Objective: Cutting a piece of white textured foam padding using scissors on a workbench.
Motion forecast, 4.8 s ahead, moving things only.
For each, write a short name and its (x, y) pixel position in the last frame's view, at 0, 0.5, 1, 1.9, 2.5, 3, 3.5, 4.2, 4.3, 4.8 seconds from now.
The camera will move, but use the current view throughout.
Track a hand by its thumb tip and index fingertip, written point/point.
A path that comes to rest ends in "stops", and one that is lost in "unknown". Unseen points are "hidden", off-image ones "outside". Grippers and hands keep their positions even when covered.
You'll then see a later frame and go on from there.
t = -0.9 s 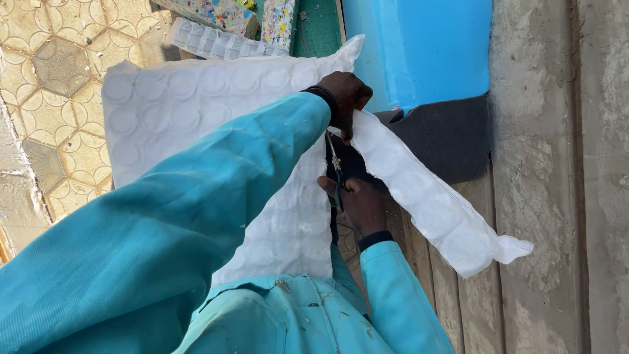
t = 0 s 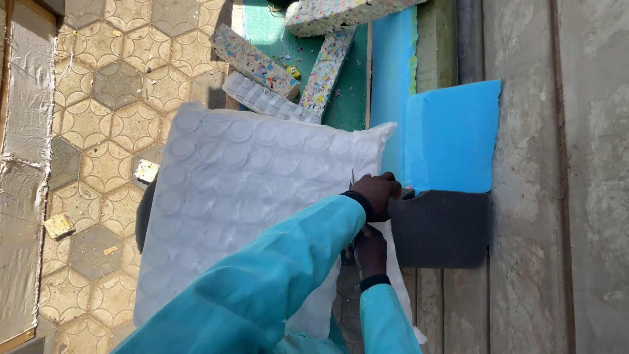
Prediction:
black-handled scissors: (353, 202) (352, 217) (353, 213) (352, 217) (354, 204) (357, 212) (354, 193) (354, 178) (355, 180) (357, 202)
large white textured padding sheet: (258, 216) (243, 218) (245, 209) (243, 204) (246, 204) (245, 205) (245, 204) (246, 204) (247, 204) (248, 196)
narrow white padding strip: (393, 246) (365, 216) (365, 216) (365, 216) (365, 216) (365, 216) (365, 216) (365, 216) (365, 216) (375, 208)
left hand: (386, 214)/(394, 198) (352, 188)/(354, 154) (347, 185)/(353, 142) (347, 183)/(353, 140) (350, 184)/(357, 142) (348, 186)/(359, 144) (350, 193)/(353, 141) (345, 179)/(348, 136) (346, 180)/(348, 136) (355, 160)/(362, 137)
right hand: (355, 225)/(350, 228) (342, 212)/(344, 239) (341, 217)/(346, 236) (345, 214)/(341, 242) (345, 194)/(344, 222) (345, 208)/(348, 230) (344, 195)/(341, 212) (347, 177)/(344, 197) (342, 168)/(344, 193) (350, 203)/(345, 229)

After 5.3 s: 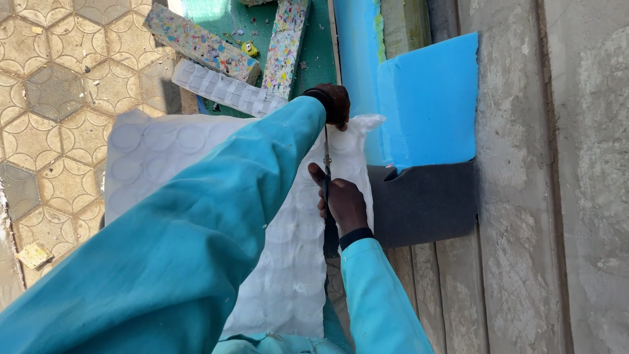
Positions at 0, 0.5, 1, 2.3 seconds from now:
black-handled scissors: (326, 171) (331, 173) (343, 174) (362, 223)
large white textured padding sheet: (216, 218) (221, 220) (222, 224) (221, 291)
narrow white padding strip: (358, 202) (361, 197) (361, 209) (355, 160)
left hand: (349, 129)/(344, 116) (360, 134)/(344, 118) (365, 134)/(356, 121) (147, 340)/(152, 321)
right hand: (317, 178)/(320, 196) (320, 170)/(317, 193) (327, 164)/(333, 186) (357, 253)/(369, 243)

